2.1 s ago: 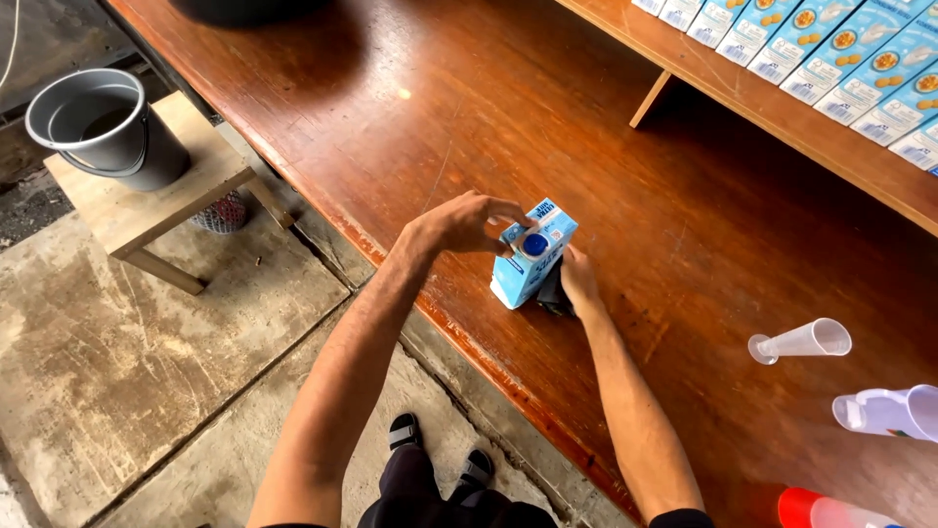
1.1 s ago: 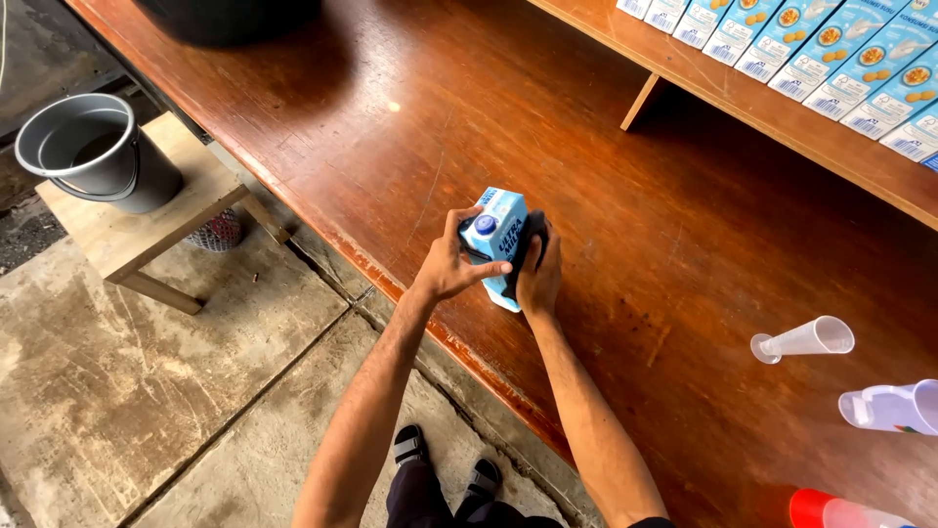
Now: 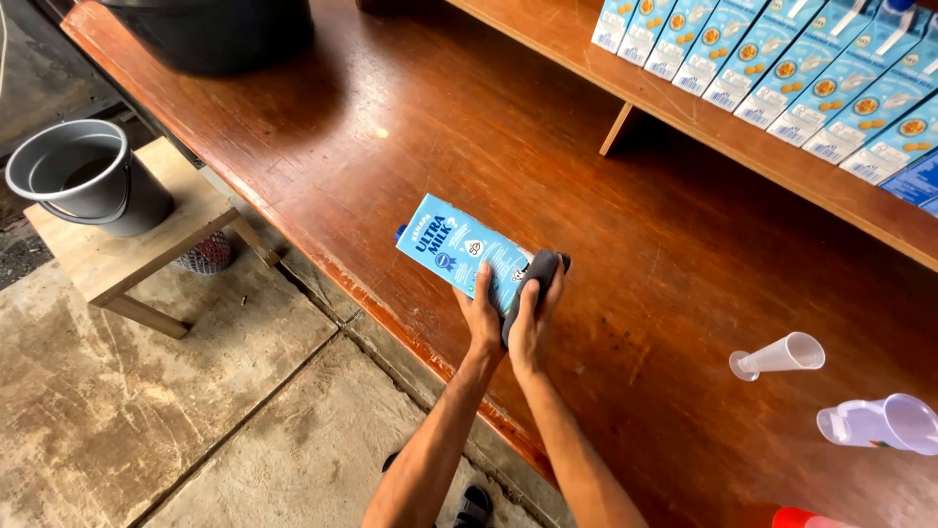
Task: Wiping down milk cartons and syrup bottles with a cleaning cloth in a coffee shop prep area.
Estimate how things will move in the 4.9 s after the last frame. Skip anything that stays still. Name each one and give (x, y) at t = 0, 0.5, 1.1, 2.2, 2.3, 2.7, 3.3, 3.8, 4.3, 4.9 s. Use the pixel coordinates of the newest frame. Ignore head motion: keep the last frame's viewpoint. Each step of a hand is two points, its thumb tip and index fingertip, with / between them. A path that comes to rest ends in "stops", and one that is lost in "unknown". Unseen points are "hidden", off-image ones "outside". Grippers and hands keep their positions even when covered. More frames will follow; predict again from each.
light blue Ultra Milk carton: (463, 252) (486, 237) (520, 281) (518, 265) (516, 263) (447, 243) (348, 171) (415, 66) outside outside
dark grey and yellow cleaning cloth: (533, 286) (547, 275) (562, 240) (561, 311) stops
left hand: (487, 251)/(468, 256) (510, 261)/(500, 244) (533, 312)/(507, 268) (524, 301)/(499, 252) (519, 301)/(496, 248) (465, 282)/(454, 227) (395, 227)/(401, 173) (440, 136)/(445, 83) (516, 77)/(517, 0) (569, 66)/(573, 12)
right hand: (536, 276)/(560, 259) (563, 251)/(553, 222) (573, 210)/(559, 193) (529, 306)/(533, 247) (519, 298)/(525, 239) (486, 249)/(489, 169) (428, 188)/(456, 141) (461, 87)/(497, 57) outside outside

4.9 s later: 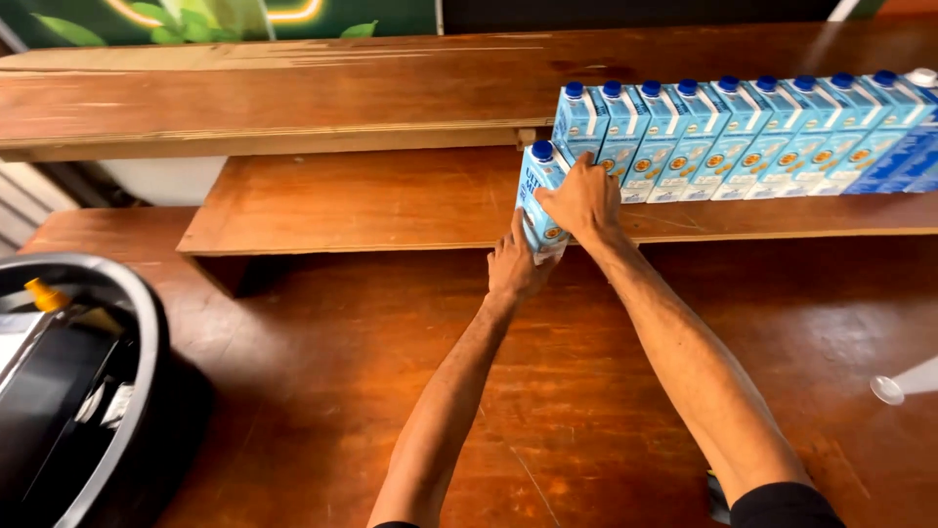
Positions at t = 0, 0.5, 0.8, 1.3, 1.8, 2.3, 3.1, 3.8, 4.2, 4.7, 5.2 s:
light blue Ultra Milk carton: (542, 201) (536, 174) (543, 169) (545, 155) (542, 148) (541, 145) (538, 154) stops
dark grey and yellow cleaning cloth: (717, 496) (717, 496) (717, 496) (717, 496) (717, 496) (717, 496) (717, 496) (717, 496) (779, 519) (775, 520) outside
left hand: (559, 260)/(518, 210) (548, 237)/(520, 193) (547, 229)/(522, 189) (547, 223)/(523, 183) (539, 223)/(520, 179) (540, 220)/(520, 178) (542, 253)/(537, 234) (696, 429)/(701, 411) outside/(774, 515) outside/(772, 508) outside
right hand: (535, 188)/(580, 169) (530, 188)/(582, 156) (550, 211)/(574, 201) (557, 216)/(567, 210) (553, 209)/(564, 213) (554, 207)/(564, 215) (558, 253)/(558, 237) (735, 432)/(730, 411) outside/(778, 501) outside/(781, 510) outside

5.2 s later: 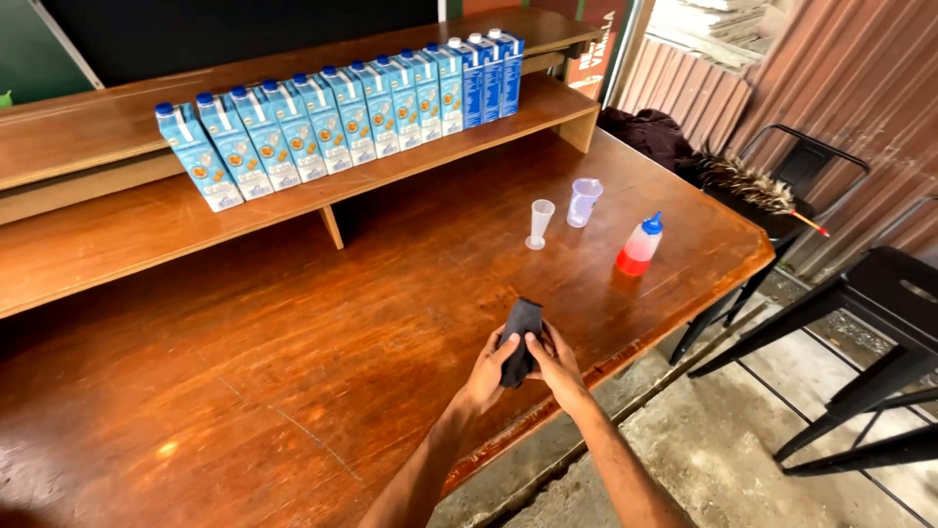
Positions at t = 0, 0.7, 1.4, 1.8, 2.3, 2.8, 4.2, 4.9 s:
dark grey and yellow cleaning cloth: (519, 340) (584, 313) (585, 231) (529, 201) (469, 198) (433, 193) (352, 266) (393, 274)
left hand: (516, 334)/(515, 323) (573, 294)/(586, 310) (571, 227)/(546, 214) (540, 195)/(537, 200) (475, 178)/(472, 177) (427, 202)/(393, 190) (280, 274)/(275, 279) (369, 283)/(327, 289)
right hand: (526, 328)/(542, 314) (595, 318)/(609, 305) (597, 226)/(600, 221) (522, 214)/(520, 207) (469, 187)/(459, 169) (408, 167)/(404, 166) (319, 232)/(331, 253) (378, 268)/(376, 262)

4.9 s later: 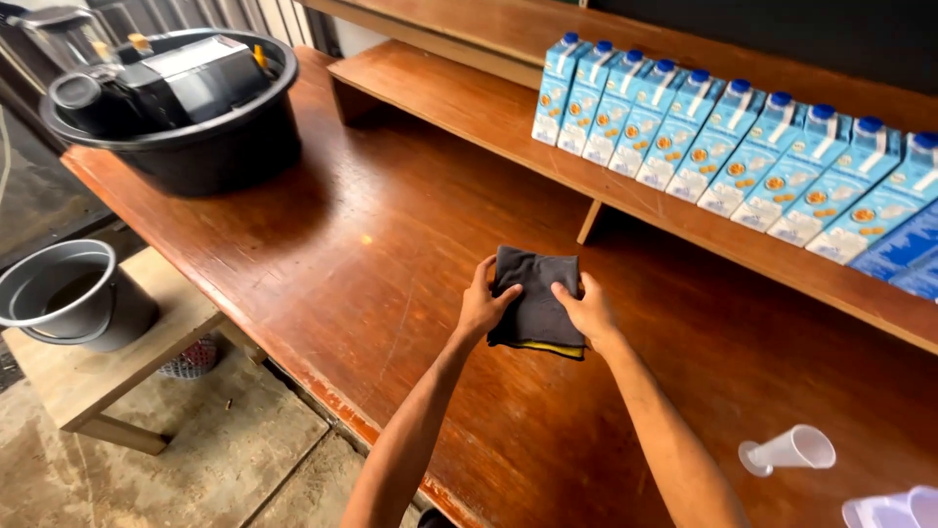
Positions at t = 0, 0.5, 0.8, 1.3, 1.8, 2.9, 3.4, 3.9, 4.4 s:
dark grey and yellow cleaning cloth: (536, 301) (524, 321) (529, 319) (526, 338) (535, 353) (528, 346) stops
left hand: (518, 285)/(494, 254) (514, 358)/(511, 329) (494, 362)/(498, 351) (497, 371)/(496, 364) (511, 356)/(505, 343) (525, 347)/(527, 324) (523, 349)/(525, 322) (516, 354)/(521, 330) (519, 375)/(510, 338)
right hand: (551, 286)/(561, 282) (540, 354)/(535, 344) (537, 380)/(542, 354) (556, 378)/(552, 371) (547, 374)/(556, 330) (524, 343)/(528, 323) (526, 341)/(529, 318) (526, 343)/(528, 314) (528, 355)/(533, 329)

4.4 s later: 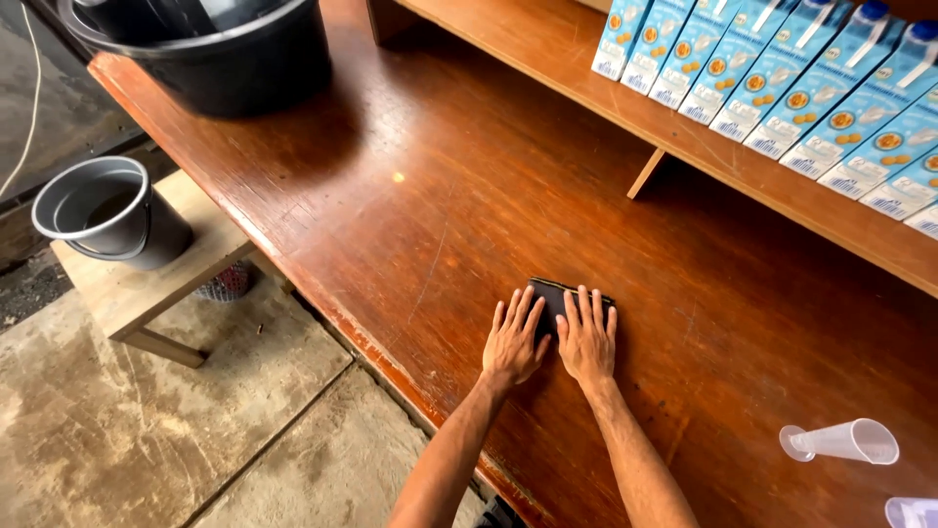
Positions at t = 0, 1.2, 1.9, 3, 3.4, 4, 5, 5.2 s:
dark grey and yellow cleaning cloth: (560, 307) (554, 331) stops
left hand: (549, 339)/(543, 300) (509, 485)/(508, 428) outside/(417, 495) outside/(213, 510) (275, 463)/(271, 438) (378, 436)/(380, 417) (512, 418)/(521, 403) (528, 417)/(538, 398)
right hand: (559, 319)/(567, 292) (571, 504)/(594, 467) outside/(544, 503) (309, 527)/(301, 487) (358, 464)/(351, 435) (453, 438)/(444, 418) (567, 402)/(568, 381) (572, 392)/(579, 372)

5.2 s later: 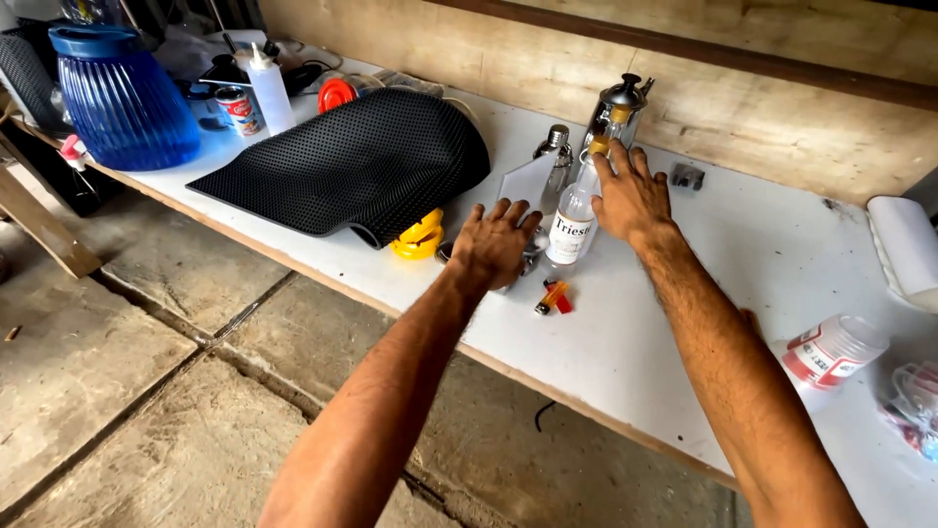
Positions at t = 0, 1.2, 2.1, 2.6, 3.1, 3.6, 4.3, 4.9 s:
clear syrup bottle with white label and gold cap: (575, 217) (597, 230) outside hidden hidden hidden hidden hidden
left hand: (524, 266)/(537, 219) (495, 280)/(497, 233) outside unknown

